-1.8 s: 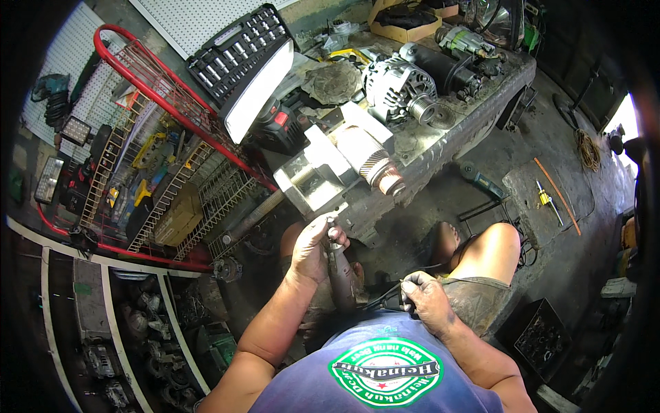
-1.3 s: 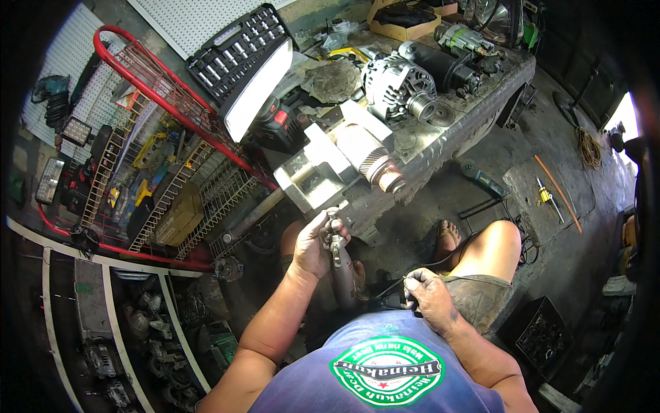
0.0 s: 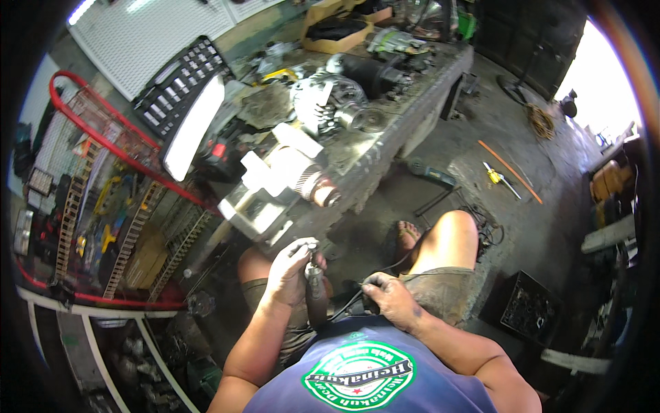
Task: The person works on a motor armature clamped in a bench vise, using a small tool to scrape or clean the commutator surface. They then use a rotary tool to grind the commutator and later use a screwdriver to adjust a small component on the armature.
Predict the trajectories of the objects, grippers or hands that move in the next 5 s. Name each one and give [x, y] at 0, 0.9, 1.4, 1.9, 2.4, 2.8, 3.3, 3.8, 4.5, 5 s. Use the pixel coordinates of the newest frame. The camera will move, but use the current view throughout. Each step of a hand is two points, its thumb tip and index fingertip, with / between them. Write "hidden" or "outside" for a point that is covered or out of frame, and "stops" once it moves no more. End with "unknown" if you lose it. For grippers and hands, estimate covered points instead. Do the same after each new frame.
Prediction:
dark corded rotary tool: [316, 293] [328, 304] [330, 304] [329, 305] [326, 304] [321, 306] [330, 289] [331, 268] [333, 263] [329, 260]
left hand: [306, 249]/[314, 242] [321, 268]/[331, 263] [327, 268]/[333, 267] [339, 264]/[349, 263] [341, 262]/[352, 258] [340, 268]/[353, 263] [352, 255]/[365, 260] [348, 236]/[359, 244] [346, 235]/[356, 247] [341, 233]/[351, 240]
right hand: [363, 287]/[361, 290] [359, 286]/[358, 291] [361, 284]/[360, 289] [373, 279]/[373, 284] [374, 277]/[373, 281] [381, 275]/[380, 276] [426, 293]/[419, 285] [414, 286]/[413, 275] [414, 289]/[418, 286] [407, 289]/[405, 279]

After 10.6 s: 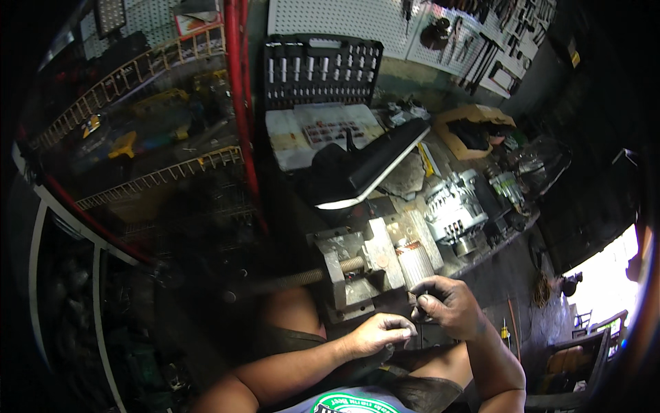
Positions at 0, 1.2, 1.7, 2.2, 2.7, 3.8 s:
dark corded rotary tool: [377, 358] hidden hidden hidden hidden [363, 367]
left hand: [411, 334]/[414, 337] [417, 345]/[418, 334] [427, 350]/[429, 343] [432, 347]/[433, 341] [430, 350]/[431, 345] [392, 343]/[385, 348]
right hand: [421, 299]/[412, 294] [310, 95]/[314, 94] [305, 92]/[305, 90] [296, 86]/[302, 85] [310, 88]/[314, 81] [514, 305]/[511, 303]

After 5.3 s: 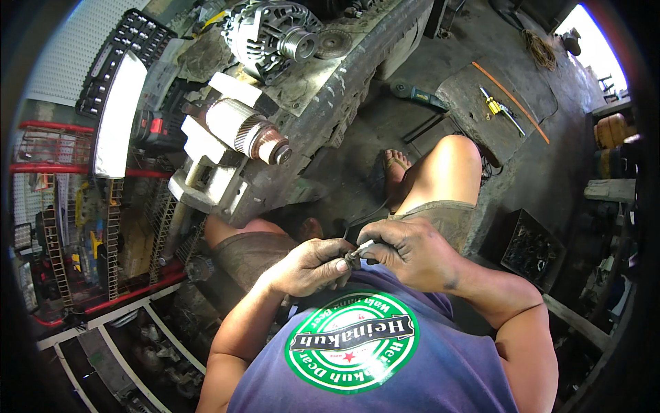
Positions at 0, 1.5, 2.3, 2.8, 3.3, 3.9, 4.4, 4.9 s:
dark corded rotary tool: [330, 271] [331, 270] [327, 254] [334, 256] [341, 260] [347, 266] [351, 267] [355, 267]
small chrome deep socket: [364, 247] [365, 248] [353, 244] [361, 247] [367, 251] [377, 255] [379, 257] [384, 256]
slim silver-handled pliers: [514, 123] [514, 123] [514, 123] [480, 172] [409, 252] [392, 251] [394, 249] [395, 247]
left hand: [348, 263]/[356, 266] [354, 265]/[359, 267] [343, 247]/[346, 250] [351, 249]/[355, 249] [356, 252]/[362, 250] [368, 259]/[372, 257] [369, 262]/[373, 260] [372, 262]/[375, 258]
right hand: [365, 253]/[363, 240] [366, 259]/[364, 245] [389, 227]/[370, 200] [509, 111]/[506, 99] [389, 256]/[379, 237] [391, 265]/[381, 247] [394, 264]/[387, 248] [396, 260]/[393, 250]

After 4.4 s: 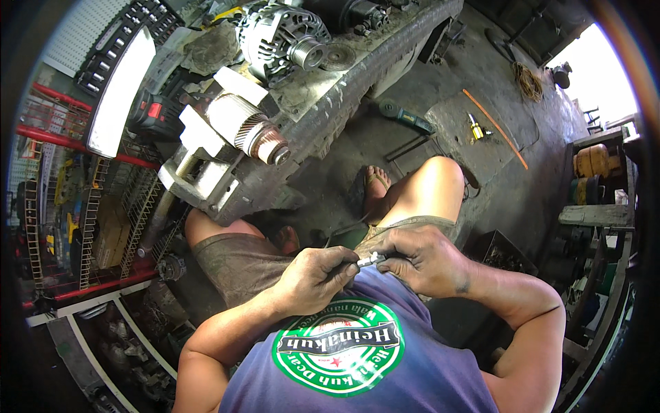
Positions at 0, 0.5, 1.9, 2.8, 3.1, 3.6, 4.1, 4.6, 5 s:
dark corded rotary tool: [336, 272] [340, 272] [327, 270] [321, 276] [320, 267] [328, 271] [316, 263] stops
small chrome deep socket: [366, 261] [370, 261] [368, 252] [368, 248] [367, 252] [372, 250] [359, 248] [361, 242] hidden
slim silver-handled pliers: [379, 255] [380, 254] [375, 246] [374, 242] [373, 246] [377, 243] [365, 243] [380, 282] [380, 276]
left hand: [355, 267]/[357, 266] [357, 268]/[359, 264] [351, 279]/[344, 260] [318, 287]/[337, 258] [337, 278]/[338, 262] [341, 274]/[344, 265] [332, 264]/[336, 255] [333, 264]/[337, 257] [336, 261]/[335, 248]
right hand: [380, 269]/[374, 253] [382, 266]/[379, 256] [364, 264]/[360, 247] [364, 259]/[363, 244] [364, 263]/[363, 246] [365, 263]/[371, 249] [355, 262]/[355, 247] [344, 252]/[363, 251] [346, 243]/[368, 261]

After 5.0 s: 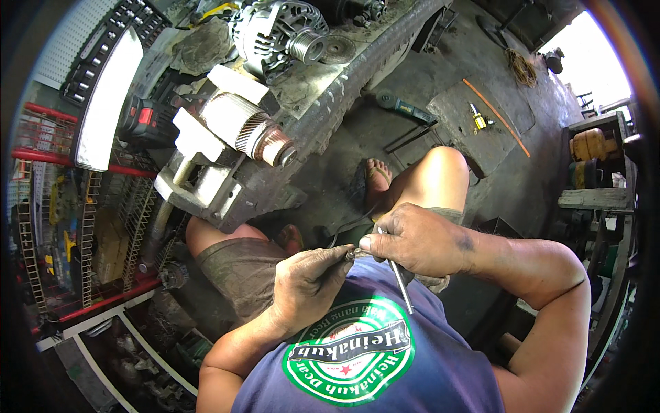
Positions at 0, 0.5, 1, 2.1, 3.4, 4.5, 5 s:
slim silver-handled pliers: [397, 276] [397, 276] [397, 279] [399, 280] hidden [407, 287] [407, 288]
left hand: [350, 263]/[349, 250] [350, 262]/[348, 248] [350, 263]/[350, 249] [359, 268]/[358, 257] [354, 275]/[353, 271] [356, 272]/[355, 264] [356, 273]/[355, 264]
right hand: [362, 245]/[384, 260] [364, 241]/[388, 256] [363, 244]/[385, 255] [370, 249]/[381, 261] [389, 267]/[385, 254] [373, 256]/[397, 268] [368, 259]/[397, 268]

